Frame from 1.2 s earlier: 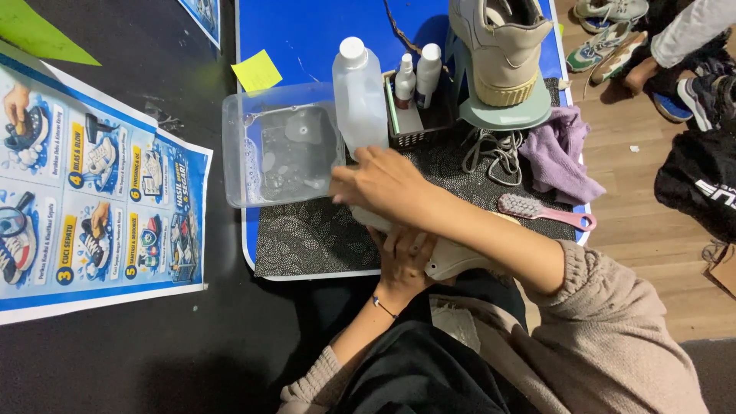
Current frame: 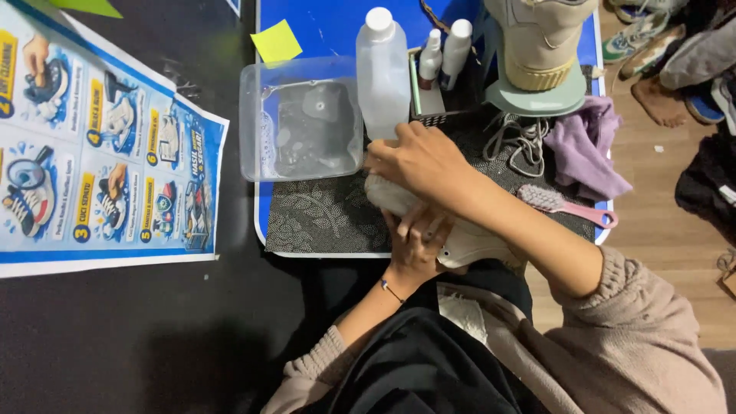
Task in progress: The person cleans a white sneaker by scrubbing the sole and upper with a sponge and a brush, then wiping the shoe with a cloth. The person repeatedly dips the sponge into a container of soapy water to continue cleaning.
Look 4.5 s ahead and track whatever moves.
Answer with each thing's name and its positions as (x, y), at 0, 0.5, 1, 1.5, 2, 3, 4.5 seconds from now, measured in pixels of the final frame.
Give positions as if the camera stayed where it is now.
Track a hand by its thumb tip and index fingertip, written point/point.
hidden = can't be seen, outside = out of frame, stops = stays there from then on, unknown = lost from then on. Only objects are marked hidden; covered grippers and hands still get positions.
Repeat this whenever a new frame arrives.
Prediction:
white sneaker: (453, 232) (451, 232) (453, 231) (448, 225) (450, 229) (446, 218) (452, 229)
wooden block scrub brush: hidden (382, 184) (393, 164) (403, 163) (402, 179) (423, 157) (478, 161)
left hand: (471, 256)/(457, 217) (473, 263)/(454, 216) (466, 256)/(452, 221) (469, 265)/(448, 221) (470, 267)/(447, 225) (472, 269)/(448, 220) (449, 273)/(434, 232)
right hand: (378, 167)/(372, 147) (384, 181)/(379, 172) (398, 166)/(401, 163) (399, 164)/(402, 154) (405, 182)/(407, 174) (429, 159)/(425, 153) (506, 162)/(508, 156)

